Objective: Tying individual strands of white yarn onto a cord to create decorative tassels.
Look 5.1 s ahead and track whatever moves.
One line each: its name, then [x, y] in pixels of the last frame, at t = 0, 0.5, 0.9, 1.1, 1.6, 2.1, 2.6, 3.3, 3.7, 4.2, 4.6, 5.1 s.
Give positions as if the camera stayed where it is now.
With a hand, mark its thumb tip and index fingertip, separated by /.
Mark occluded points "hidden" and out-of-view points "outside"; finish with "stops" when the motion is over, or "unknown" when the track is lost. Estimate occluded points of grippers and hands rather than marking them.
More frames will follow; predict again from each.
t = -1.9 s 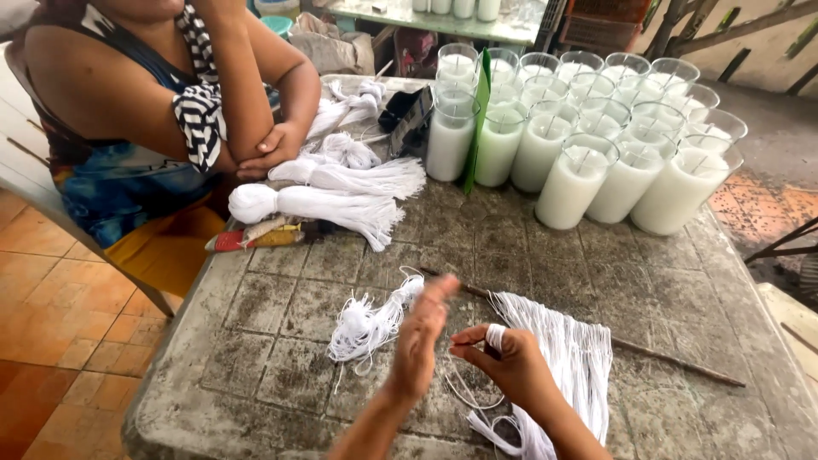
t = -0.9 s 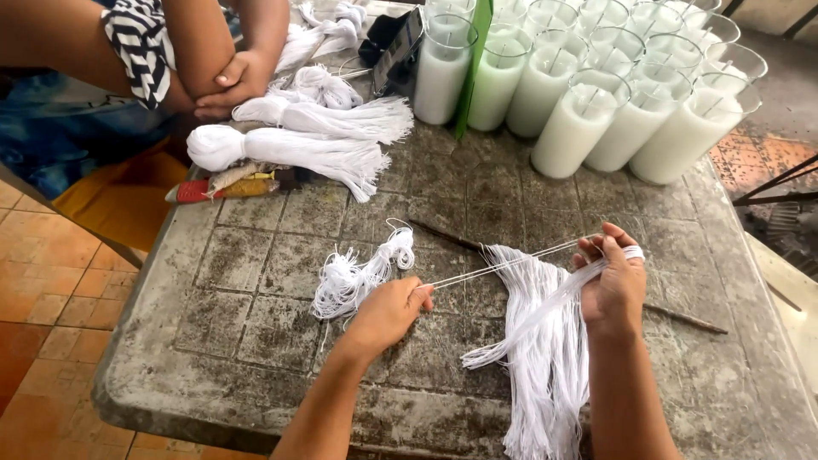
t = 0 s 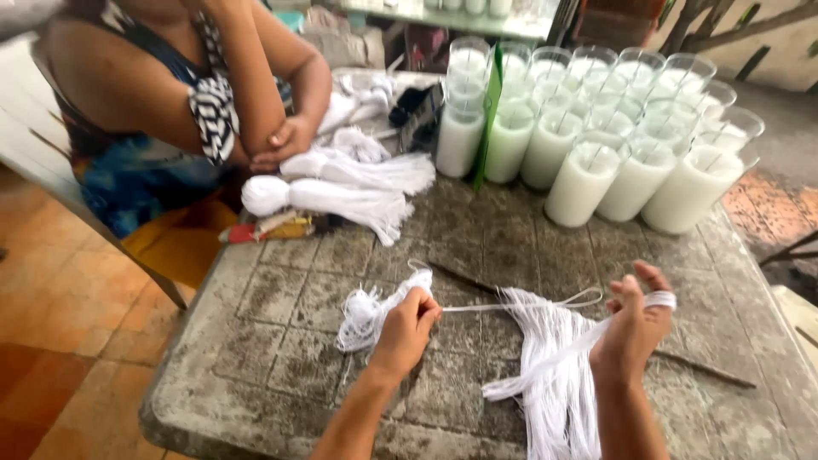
bunch of knotted white yarn loops: [570, 351] [520, 377] [523, 330] [534, 333] [556, 339] [562, 338] [515, 360] [477, 340] [490, 346] [501, 349] stops
single white yarn strand: [511, 305] [542, 310] [517, 300] [495, 306] [519, 269] [504, 258] [482, 306] [445, 291] [464, 294] [486, 298] [482, 294] [474, 303]
left hand: [437, 310]/[432, 314] [487, 324]/[488, 320] [486, 310]/[496, 286] [475, 304]/[484, 320] [428, 271]/[437, 277] [400, 259]/[412, 256] [477, 307]/[476, 304] [452, 295]/[464, 290] [470, 304]/[469, 281] [476, 297]/[473, 302] [474, 294]/[476, 298] [459, 295]/[461, 303]
right hand: [629, 281]/[638, 267] [481, 335]/[478, 335] [484, 323]/[482, 317] [513, 299]/[514, 295] [609, 269]/[605, 277] [607, 267]/[609, 276] [484, 313]/[483, 308] [470, 304]/[464, 300] [484, 307]/[484, 305] [486, 305]/[486, 302] [486, 304]/[485, 305] [492, 299]/[489, 316]

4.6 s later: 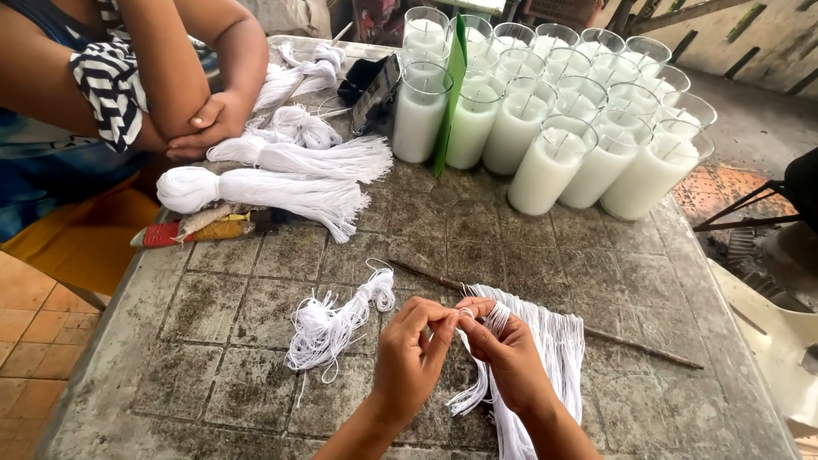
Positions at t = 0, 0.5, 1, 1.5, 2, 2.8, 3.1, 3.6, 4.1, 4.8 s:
loose bundle of white yarn: [337, 321] [337, 321] [337, 321] [337, 321] [337, 321] [337, 321] [337, 321] [337, 321] [337, 321] [396, 310]
bunch of knotted white yarn loops: [482, 371] [482, 374] [480, 373] [482, 373] [481, 381] [473, 361] [467, 363] [492, 352] [486, 352] [491, 364]
single white yarn strand: [461, 313] [451, 320] [448, 332] [448, 332] [447, 326] [449, 325] [444, 325] hidden hidden hidden
left hand: [454, 318]/[455, 322] [435, 314]/[437, 323] [440, 317]/[440, 329] [439, 315]/[436, 322] [440, 309]/[436, 317] [439, 327]/[439, 328] [451, 320]/[444, 314] [489, 352]/[483, 365] [484, 365]/[460, 308] [426, 305]/[433, 297]
right hand: [465, 321]/[463, 321] [470, 315]/[468, 333] [453, 327]/[456, 332] [461, 323]/[451, 320] [455, 324]/[453, 329] [462, 323]/[459, 327] [456, 333]/[449, 323] [520, 304]/[477, 284] [541, 291]/[513, 280] [483, 304]/[463, 303]

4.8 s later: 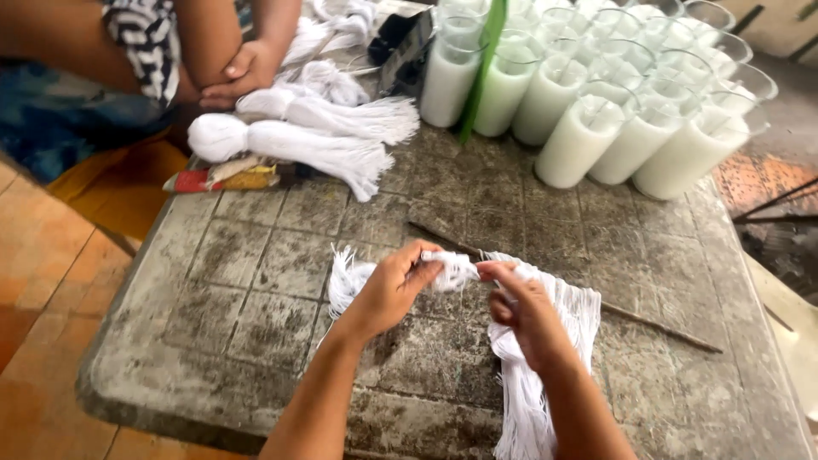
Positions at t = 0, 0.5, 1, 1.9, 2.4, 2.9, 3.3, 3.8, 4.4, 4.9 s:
loose bundle of white yarn: [409, 270] [428, 277] [428, 284] [353, 273] stops
bunch of knotted white yarn loops: [501, 332] [498, 344] [502, 334] [552, 304] [565, 325] [550, 319] [499, 319] [486, 294] [531, 305] [506, 316]
single white yarn strand: hidden hidden [469, 271] [527, 282] [521, 284] [511, 278] [443, 288] [433, 291] [493, 291] [470, 288]
left hand: [439, 267]/[447, 261] [435, 275]/[442, 273] [443, 281]/[449, 282] [472, 318]/[485, 335] [478, 316]/[477, 311] [513, 305]/[507, 298] [414, 284]/[418, 279] [403, 303]/[397, 300] [482, 303]/[487, 317] [467, 290]/[466, 292]
right hand: [497, 272]/[477, 271] [475, 285]/[471, 288] [497, 270]/[485, 276] [560, 262]/[557, 270] [562, 261]/[577, 274] [516, 277]/[516, 274] [468, 291]/[465, 297] [453, 303]/[459, 297] [505, 278]/[509, 286] [461, 302]/[462, 281]

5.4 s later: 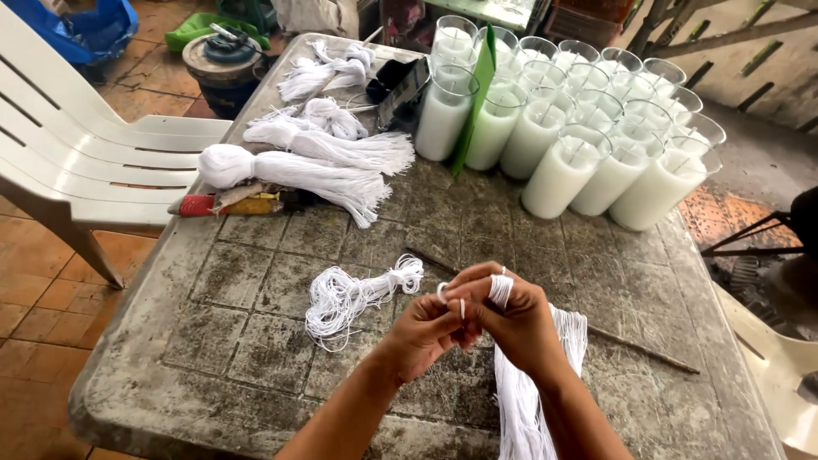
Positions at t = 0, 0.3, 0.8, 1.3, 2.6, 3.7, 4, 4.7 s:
bunch of knotted white yarn loops: [501, 319] [496, 330] [509, 329] [490, 331] [492, 319] [518, 315] [490, 322] [447, 307]
single white yarn strand: [450, 298] [430, 305] [490, 308] [474, 301] [472, 291] hidden hidden hidden
left hand: [461, 316]/[471, 319] [455, 303]/[459, 296] [502, 340]/[486, 337] [465, 299]/[475, 303] [463, 306]/[462, 315] [493, 313]/[479, 291] [515, 331]/[481, 301] [399, 265]/[400, 266]
right hand: [454, 303]/[447, 302] [473, 315]/[475, 311] [491, 300]/[493, 302] [480, 308]/[483, 310] [470, 311]/[476, 271] [541, 287]/[529, 285] [510, 300]/[476, 284] [485, 307]/[483, 279]

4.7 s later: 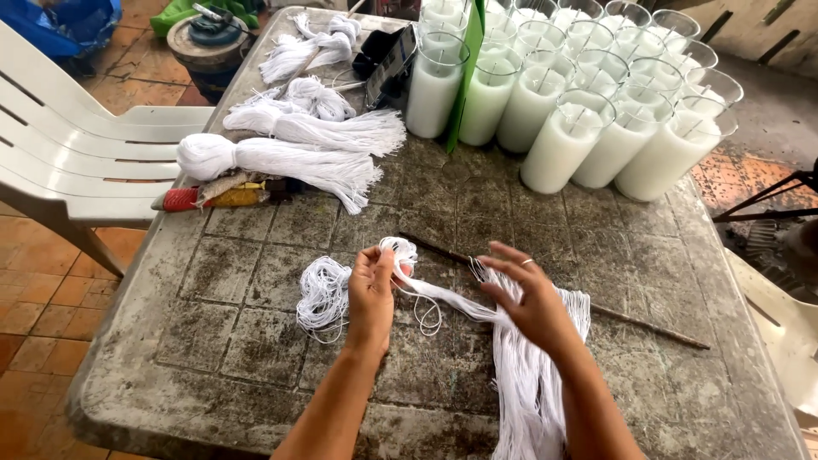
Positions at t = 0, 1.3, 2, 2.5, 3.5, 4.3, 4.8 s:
loose bundle of white yarn: [335, 286] [335, 286] [335, 286] [335, 286] [427, 281] [418, 303] [396, 287]
bunch of knotted white yarn loops: [441, 295] [389, 269] [423, 277] [514, 328] hidden hidden hidden
wooden stick draped with white yarn: [544, 287] [540, 285] [526, 282] [541, 277] stops
left hand: [388, 253]/[390, 254] [384, 245]/[381, 245] [431, 263]/[440, 253] [541, 429]/[489, 407] [374, 260]/[373, 260] [440, 313]/[434, 282] [310, 268]/[324, 260]
right hand: [481, 293]/[478, 264] [532, 295]/[531, 281] [522, 295]/[521, 281] [522, 276]/[522, 266] [496, 275]/[492, 274] [449, 317]/[441, 297] [459, 294]/[454, 289]

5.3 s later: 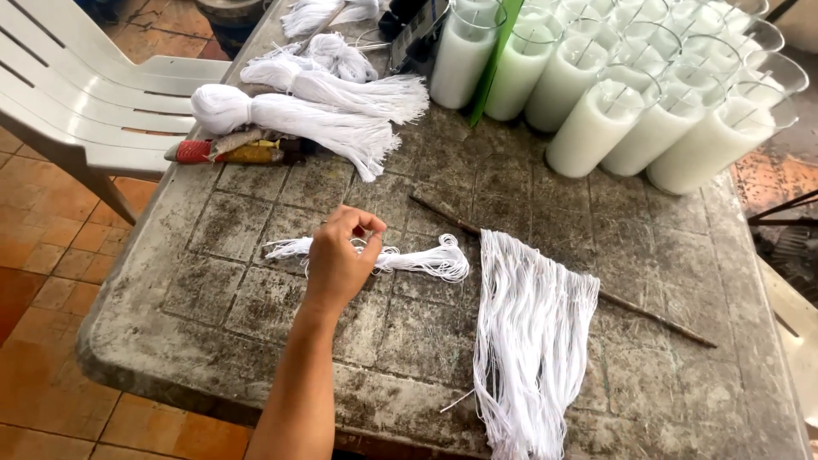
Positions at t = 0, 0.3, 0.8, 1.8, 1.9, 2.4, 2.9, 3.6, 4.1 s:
single white yarn strand: hidden hidden hidden [429, 309] [460, 271] [446, 262] [520, 274] [456, 289] [450, 294]
left hand: [376, 238]/[379, 235] [410, 272]/[416, 265] [417, 258]/[414, 257] [425, 262]/[480, 243] [452, 296]/[487, 311] [415, 251]/[424, 209] [440, 304]/[435, 337] [430, 305]/[431, 292] [443, 303]/[436, 291]
right hand: [531, 405]/[498, 376] outside [447, 259]/[449, 228] [442, 276]/[434, 287] [491, 223]/[487, 225] [510, 268]/[501, 269] [613, 205]/[606, 220] [452, 298]/[456, 295] [447, 288]/[448, 277]

